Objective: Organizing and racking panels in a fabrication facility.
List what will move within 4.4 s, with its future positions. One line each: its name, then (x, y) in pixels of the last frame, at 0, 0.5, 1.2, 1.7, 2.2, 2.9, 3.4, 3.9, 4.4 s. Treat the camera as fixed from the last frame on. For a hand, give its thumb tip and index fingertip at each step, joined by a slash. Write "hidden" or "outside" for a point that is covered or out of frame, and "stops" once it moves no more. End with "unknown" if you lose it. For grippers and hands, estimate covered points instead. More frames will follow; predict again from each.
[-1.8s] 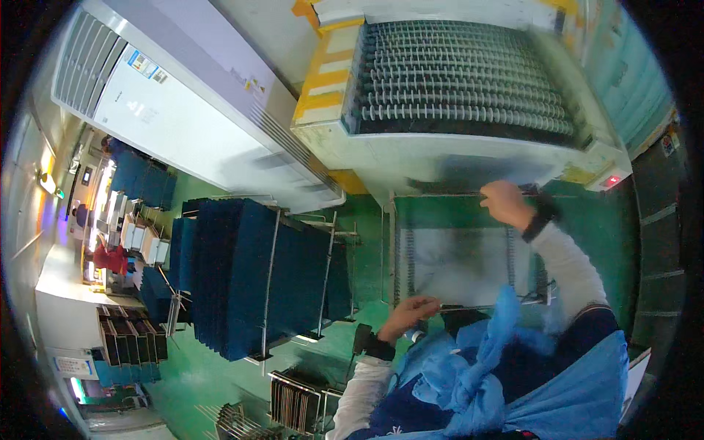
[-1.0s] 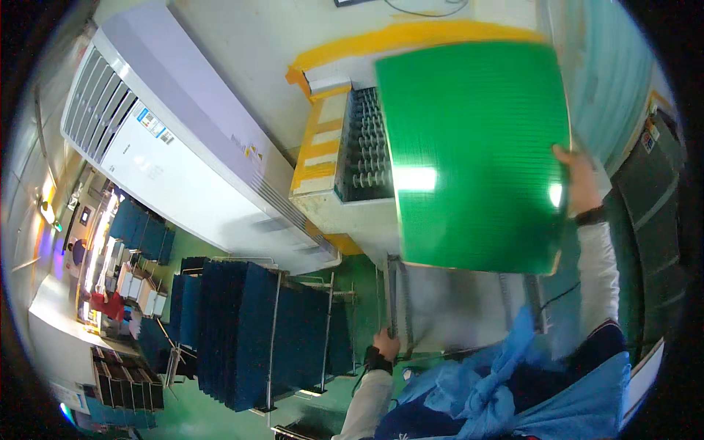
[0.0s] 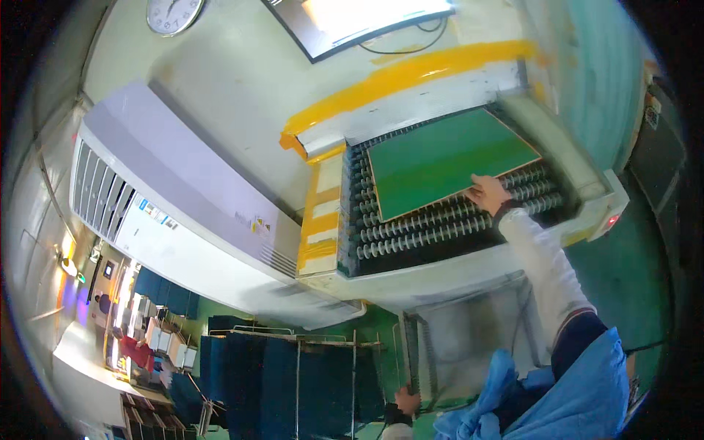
empty slotted metal rack: (473, 346) (473, 346) (473, 346) (473, 346) (483, 349) (487, 350) (482, 339) (469, 352) (458, 367)
left hand: (418, 393)/(406, 384) (417, 394)/(407, 388) (422, 394)/(406, 381) (414, 387)/(404, 385) (411, 401)/(403, 401) (417, 392)/(399, 381) (415, 388)/(394, 374) (422, 411)/(402, 400) (416, 415)/(396, 407)
right hand: (475, 176)/(475, 179) (442, 203)/(447, 196) (447, 202)/(449, 194) (557, 307)/(558, 308) (531, 381)/(530, 396) (534, 382)/(541, 386) (533, 371)/(541, 368) (501, 277)/(507, 290) (495, 292)/(495, 302)

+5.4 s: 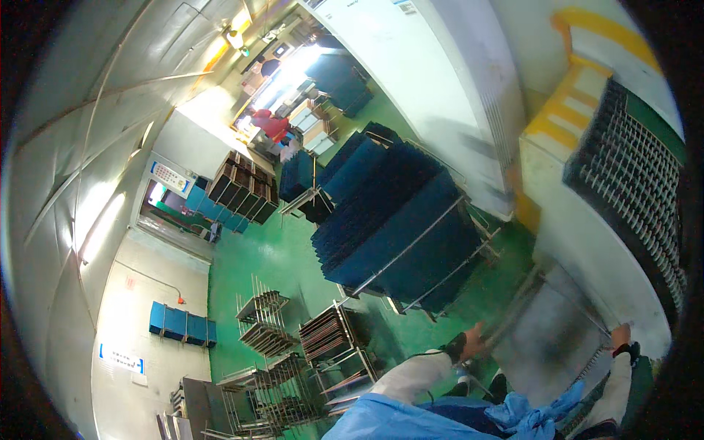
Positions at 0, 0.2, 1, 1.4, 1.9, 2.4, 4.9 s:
empty slotted metal rack: (550, 330) (563, 332) (553, 336) (547, 347) (504, 383) (286, 338) (240, 181)
left hand: (485, 343)/(483, 319) (500, 338)/(499, 313) (492, 343)/(489, 320) (506, 328)/(497, 323) (435, 366)/(433, 364) (250, 372)/(252, 376) (237, 201)/(238, 203)
right hand: (617, 336)/(618, 332) (629, 332)/(631, 328) (627, 337)/(629, 335) (628, 368)/(634, 362) (581, 374)/(595, 361) (482, 360)/(505, 324) unknown

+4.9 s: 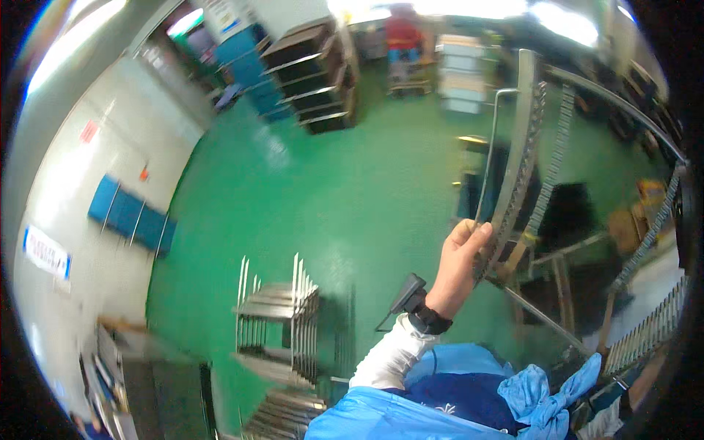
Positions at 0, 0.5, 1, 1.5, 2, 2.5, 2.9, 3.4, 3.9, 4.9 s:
empty slotted metal rack: (583, 220) (345, 223) (258, 326) (258, 341) (274, 344) (264, 333) stops
left hand: (485, 226)/(484, 238) (278, 305)/(287, 309) (254, 384)/(262, 387) (248, 377)/(253, 380) (270, 378)/(281, 381) (274, 342)/(278, 346) (310, 286)/(311, 289) (393, 246)/(393, 245) (424, 267)/(425, 267) (486, 340)/(484, 338)

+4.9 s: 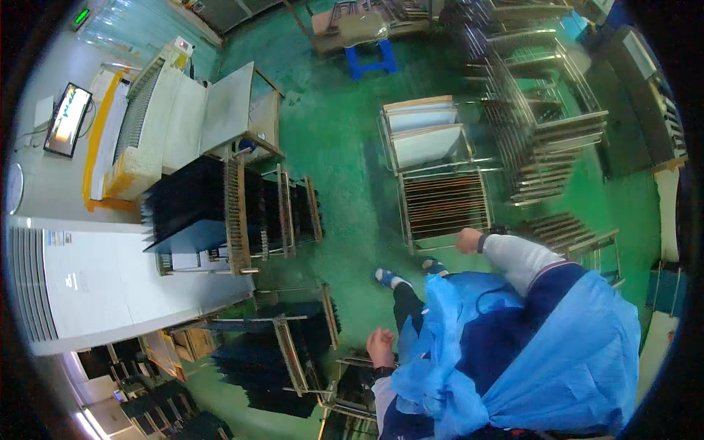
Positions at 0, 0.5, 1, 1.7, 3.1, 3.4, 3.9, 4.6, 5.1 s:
slotted metal rack with pale blue panels: (425, 136) (425, 136) (425, 136) (425, 136) (425, 136) (429, 135) (426, 137) (406, 107) (407, 100)
pale blue copper-edged panel: hidden hidden hidden (429, 147) (429, 147) (429, 147) (429, 147) (406, 114) (409, 109)
pale blue copper-edged panel: hidden hidden hidden (422, 129) (422, 129) (422, 129) (422, 129) (400, 95) (403, 93)
bunch of pale blue copper-edged panels: (420, 110) (420, 110) (420, 110) (420, 110) (420, 110) (420, 110) (420, 110) (402, 77) (403, 74)
left hand: (380, 330)/(381, 330) (320, 270)/(323, 270) (343, 186)/(348, 188) (387, 109)/(388, 114) (418, 98)/(415, 101) (433, 102)/(431, 105) (427, 108)/(426, 113) (394, 77)/(395, 83) (395, 78)/(394, 81)
right hand: (458, 249)/(463, 251) (420, 234)/(422, 238) (434, 232)/(434, 238) (435, 191)/(433, 195) (423, 169)/(420, 174) (427, 178)/(430, 189) (430, 172)/(432, 185) (410, 132)/(409, 142) (433, 131)/(426, 132)

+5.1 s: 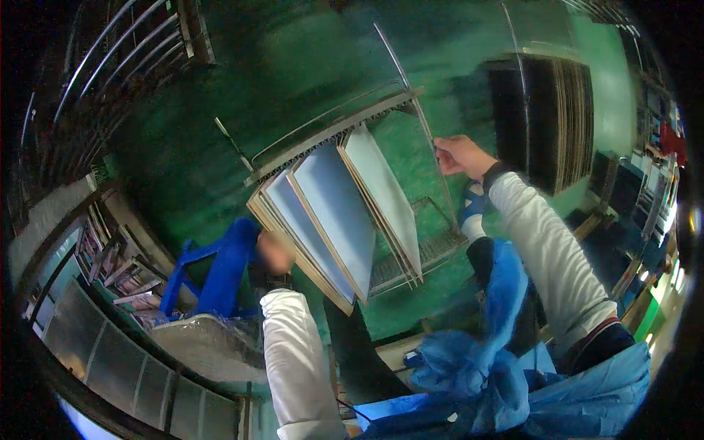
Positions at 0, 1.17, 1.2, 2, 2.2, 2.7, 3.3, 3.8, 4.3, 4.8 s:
pale blue copper-edged panel: (384, 198) (387, 197) (385, 198) (386, 197) (387, 200) (415, 176) (437, 175) (429, 171) (433, 173) (435, 170)
left hand: (273, 225)/(280, 222) (273, 222)/(283, 219) (274, 220)/(283, 217) (275, 221)/(277, 216) (276, 246)/(277, 244) (347, 292)/(345, 289) (388, 271)/(384, 266) (394, 263)/(385, 258) (393, 264)/(385, 259) (394, 253)/(385, 246)
right hand: (436, 139)/(440, 155) (440, 147)/(447, 143) (440, 148)/(446, 143) (436, 160)/(449, 169) (400, 230)/(411, 217) (437, 209)/(441, 206) (450, 211)/(457, 215) (445, 203)/(452, 205) (452, 211)/(461, 198) (390, 239)/(400, 223)

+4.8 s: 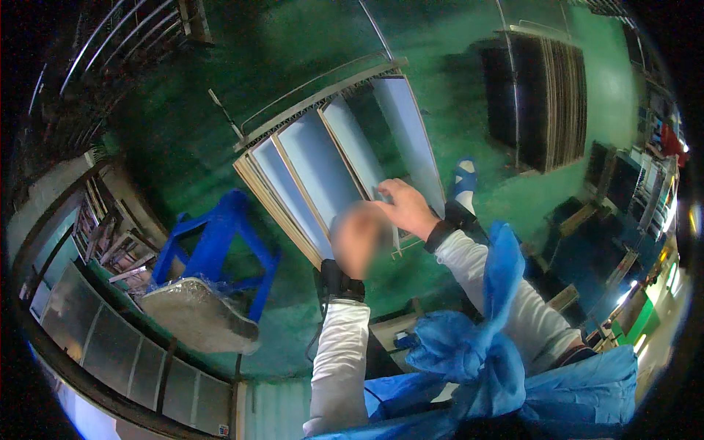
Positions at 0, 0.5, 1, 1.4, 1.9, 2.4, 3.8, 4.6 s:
pale blue copper-edged panel: (356, 156) (381, 147) (400, 142) (398, 142) (390, 145) (398, 139) (407, 140) (407, 140)
pale blue copper-edged panel: hidden (352, 162) (353, 160) (358, 158) (363, 158) (360, 156) (381, 147) (381, 147)
pale blue copper-edged panel: (319, 176) (319, 176) (319, 176) (319, 176) (319, 176) (319, 176) (348, 168) (358, 168)
bunch of pale blue copper-edged panels: (282, 203) (282, 203) (282, 203) (282, 203) (282, 203) (282, 203) (285, 196) (316, 177)
left hand: (377, 221)/(369, 215) (381, 206)/(371, 210) (378, 202)/(368, 197) (388, 200)/(377, 196) (392, 201)/(381, 197) (395, 197)/(378, 191) (342, 219)/(320, 206) (353, 195)/(334, 183)
right hand: (373, 205)/(383, 191) (404, 188)/(412, 188) (417, 183)/(423, 186) (419, 186)/(425, 188) (414, 190)/(421, 192) (417, 187)/(424, 187) (362, 193)/(369, 185) (364, 189)/(369, 187)

